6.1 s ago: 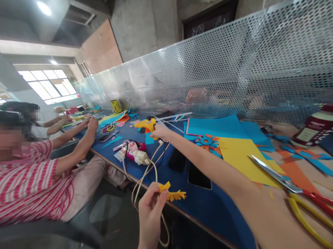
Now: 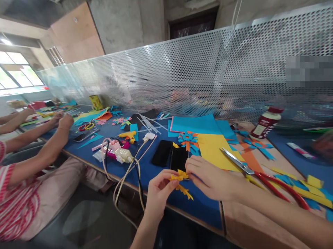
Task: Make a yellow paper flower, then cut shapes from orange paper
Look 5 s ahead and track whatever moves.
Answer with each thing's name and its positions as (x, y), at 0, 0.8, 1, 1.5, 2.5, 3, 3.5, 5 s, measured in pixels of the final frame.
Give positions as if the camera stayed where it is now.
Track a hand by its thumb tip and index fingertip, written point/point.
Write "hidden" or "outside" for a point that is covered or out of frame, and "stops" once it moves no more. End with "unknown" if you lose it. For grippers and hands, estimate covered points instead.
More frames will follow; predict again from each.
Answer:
yellow paper flower: (182, 185) (197, 205) (199, 208) (200, 205) (201, 206) (201, 205) (196, 200) (198, 200)
folded yellow paper petal: (182, 174) (199, 191) (199, 193) (190, 199) hidden hidden hidden hidden
left hand: (177, 180)/(177, 180) (190, 201)/(192, 197) (191, 204)/(195, 201) (188, 198)/(192, 197) (192, 201)/(197, 200) (194, 200)/(198, 201) (193, 192)/(191, 194) (194, 192)/(194, 194)
right hand: (189, 174)/(192, 182) (199, 193)/(198, 194) (199, 193)/(199, 196) (218, 205)/(213, 210) (211, 203)/(209, 210) (209, 202)/(208, 209) (203, 193)/(201, 197) (199, 194)/(197, 193)

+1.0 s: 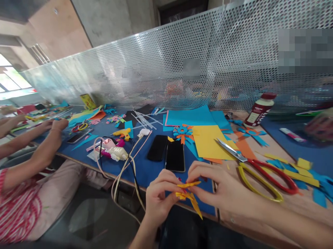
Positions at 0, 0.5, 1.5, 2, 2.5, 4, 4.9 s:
yellow paper flower: (189, 199) (190, 196) (191, 197) (192, 196) (187, 191) (191, 191) (198, 198)
folded yellow paper petal: (189, 185) (179, 191) hidden hidden hidden hidden hidden
left hand: (182, 195)/(185, 192) (179, 190)/(183, 189) (184, 192)/(188, 191) (186, 192)/(189, 192) (185, 183)/(183, 185) (186, 183)/(187, 186) (191, 196)/(191, 186)
right hand: (190, 184)/(189, 187) (206, 195)/(201, 200) (201, 193)/(199, 200) (199, 192)/(199, 199) (194, 184)/(193, 188) (191, 185)/(189, 184) (194, 191)/(197, 201)

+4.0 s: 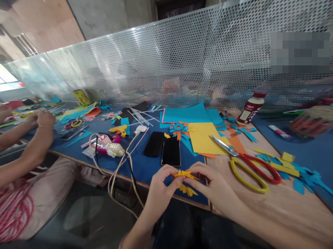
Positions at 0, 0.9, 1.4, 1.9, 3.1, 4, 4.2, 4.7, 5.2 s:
yellow paper flower: (186, 183) (192, 188) (195, 183) (203, 201) (202, 196) (188, 183) (181, 184) (163, 174) (162, 167)
left hand: (182, 176)/(182, 178) (186, 187)/(186, 178) (183, 185)/(186, 184) (189, 199)/(194, 197) (198, 201)/(195, 185) (180, 178)/(179, 176) (172, 180)/(173, 179) (157, 169)/(157, 169) (156, 162)/(155, 163)
right hand: (186, 177)/(185, 177) (189, 182)/(192, 191) (190, 188)/(187, 179) (203, 195)/(196, 195) (202, 188)/(200, 192) (191, 177)/(190, 180) (189, 180)/(186, 179) (173, 133)/(163, 133) (166, 138)/(164, 138)

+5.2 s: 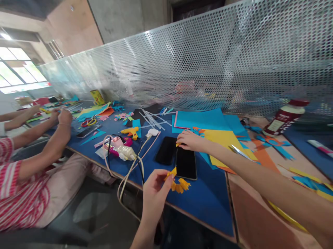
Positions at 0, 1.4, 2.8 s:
yellow paper flower: (178, 182) (189, 188) (135, 187)
yellow hot glue gun: (131, 131) (131, 131) (115, 119)
folded yellow paper petal: (178, 145) (188, 175) hidden
left hand: (172, 175)/(170, 175) (183, 179)/(181, 177) (127, 184)/(126, 181)
right hand: (180, 146)/(178, 145) (193, 173)/(195, 182) (120, 126)/(119, 124)

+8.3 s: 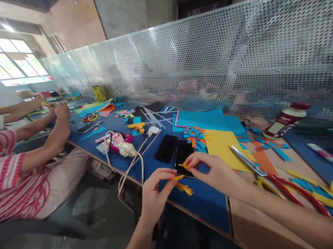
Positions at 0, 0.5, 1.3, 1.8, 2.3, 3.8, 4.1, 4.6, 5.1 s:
yellow paper flower: (183, 185) (203, 206) (210, 223) (207, 220) (208, 217) (206, 198) (206, 199) (205, 199) (202, 197)
folded yellow paper petal: (184, 166) (202, 190) (213, 201) (210, 200) (212, 199) (203, 187) (203, 187) (203, 186) (200, 184)
left hand: (173, 181)/(175, 179) (189, 198)/(196, 198) (196, 212)/(202, 212) (196, 210)/(203, 211) (197, 208)/(204, 210) (196, 190)/(196, 189) (198, 191)/(196, 190) (199, 190)/(197, 190) (196, 187)/(194, 185)
right hand: (189, 167)/(192, 170) (206, 191)/(196, 185) (206, 209)/(202, 204) (204, 206)/(202, 208) (202, 205)/(204, 204) (212, 187)/(209, 195) (211, 188)/(208, 196) (209, 187)/(206, 195) (208, 186)/(207, 194)

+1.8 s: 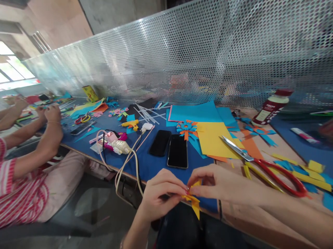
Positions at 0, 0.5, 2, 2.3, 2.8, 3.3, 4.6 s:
yellow paper flower: (193, 203) (194, 200) (192, 184) stops
folded yellow paper petal: (195, 185) (198, 183) (189, 174) (190, 174) (190, 173) (187, 172) hidden
left hand: (183, 195)/(189, 195) (185, 194)/(190, 194) (184, 178)/(184, 176) (185, 178)/(184, 178) (187, 177)/(185, 178) (184, 175)/(183, 174) (186, 178)/(186, 177)
right hand: (190, 191)/(190, 193) (189, 190)/(192, 190) (197, 173)/(195, 180) (197, 174)/(194, 181) (196, 174)/(193, 181) (194, 173)/(194, 180) (200, 186)/(194, 175)

